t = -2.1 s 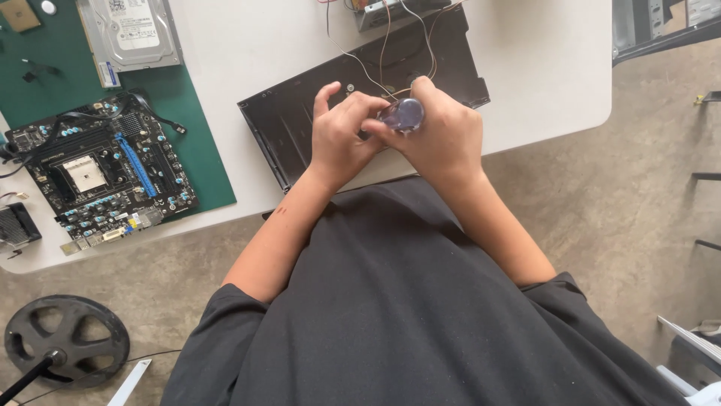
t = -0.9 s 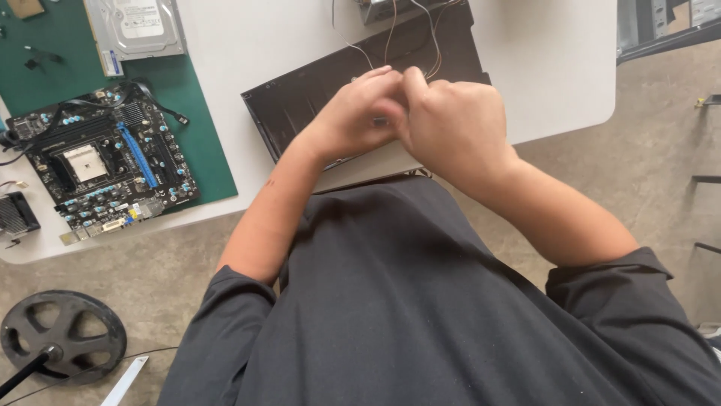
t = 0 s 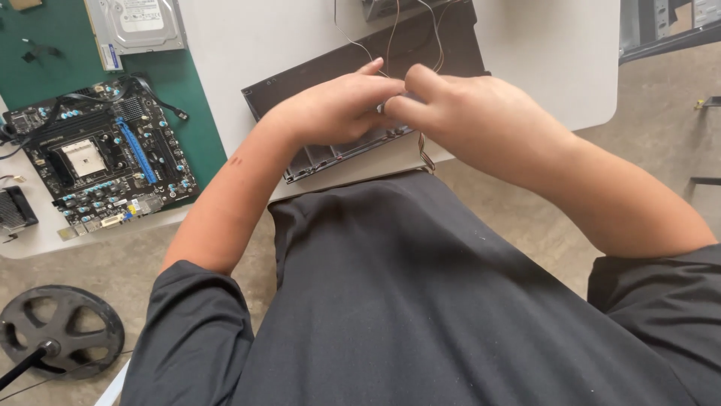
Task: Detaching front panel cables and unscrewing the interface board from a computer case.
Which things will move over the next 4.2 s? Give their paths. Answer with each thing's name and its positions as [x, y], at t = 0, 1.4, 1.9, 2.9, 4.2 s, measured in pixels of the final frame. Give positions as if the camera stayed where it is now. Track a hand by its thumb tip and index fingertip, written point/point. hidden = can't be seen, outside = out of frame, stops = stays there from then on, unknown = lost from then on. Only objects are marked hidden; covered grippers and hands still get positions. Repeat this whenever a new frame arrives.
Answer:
left hand: [390, 118]/[402, 121] [394, 123]/[401, 117] [397, 126]/[392, 116] [388, 129]/[409, 100] [396, 130]/[417, 98]
right hand: [444, 119]/[416, 115] [463, 107]/[433, 115] [398, 129]/[405, 102] [442, 111]/[414, 119] [410, 104]/[424, 118]

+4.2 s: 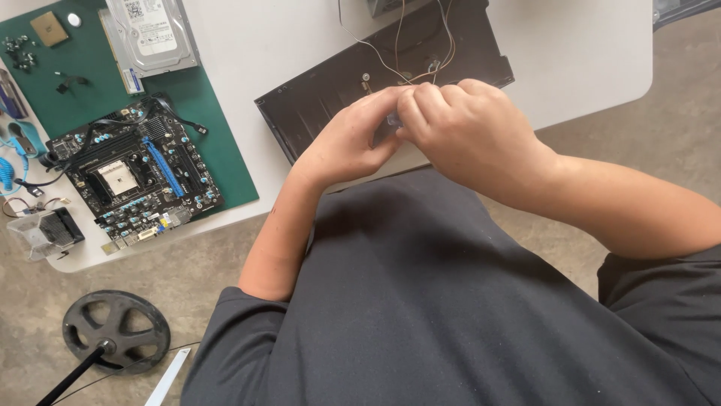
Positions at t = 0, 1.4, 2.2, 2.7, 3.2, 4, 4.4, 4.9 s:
screwdriver with translucent handle: [393, 120] [428, 107] [563, 73] [516, 53] [526, 51] [533, 49] stops
black plastic front panel: [380, 81] [380, 81] [380, 81] [380, 81] [380, 81] [359, 105] [342, 128] [345, 123]
multicolored ribbon cable: [446, 136] [446, 136] [446, 136] [446, 136] [446, 136] [311, 175] [331, 168] [470, 53]
left hand: [404, 133]/[424, 99] [383, 131]/[375, 117] [381, 126]/[373, 118] [374, 135]/[347, 76] [76, 364]/[31, 267] [252, 146]/[237, 125] [244, 151]/[217, 121] [356, 69]/[349, 86]
right hand: [417, 106]/[432, 119] [485, 107]/[464, 84] [617, 114]/[612, 112] [516, 107]/[535, 99] [500, 109]/[520, 103] [428, 160]/[432, 157] [451, 156]/[446, 144] [467, 79]/[487, 51]

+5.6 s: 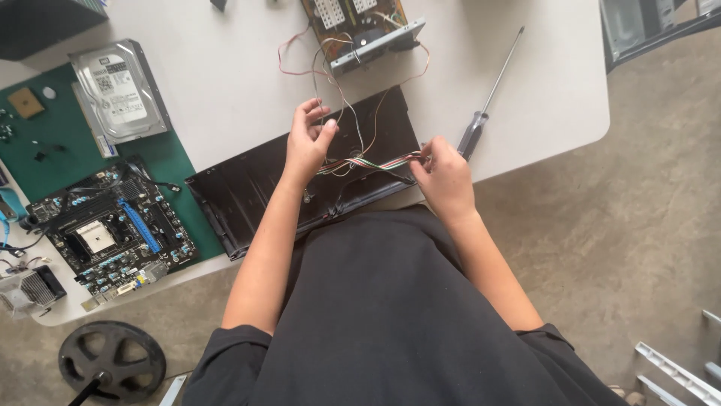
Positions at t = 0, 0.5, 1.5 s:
multicolored ribbon cable: [385, 167] [385, 153] [394, 135]
thin white and orange wires: [355, 130] [352, 132] [371, 122]
left hand: [333, 121]/[319, 102] [350, 94]/[349, 91] [353, 139]/[362, 112]
right hand: [410, 161]/[423, 158] [410, 134]/[398, 132] [384, 115]/[371, 111]

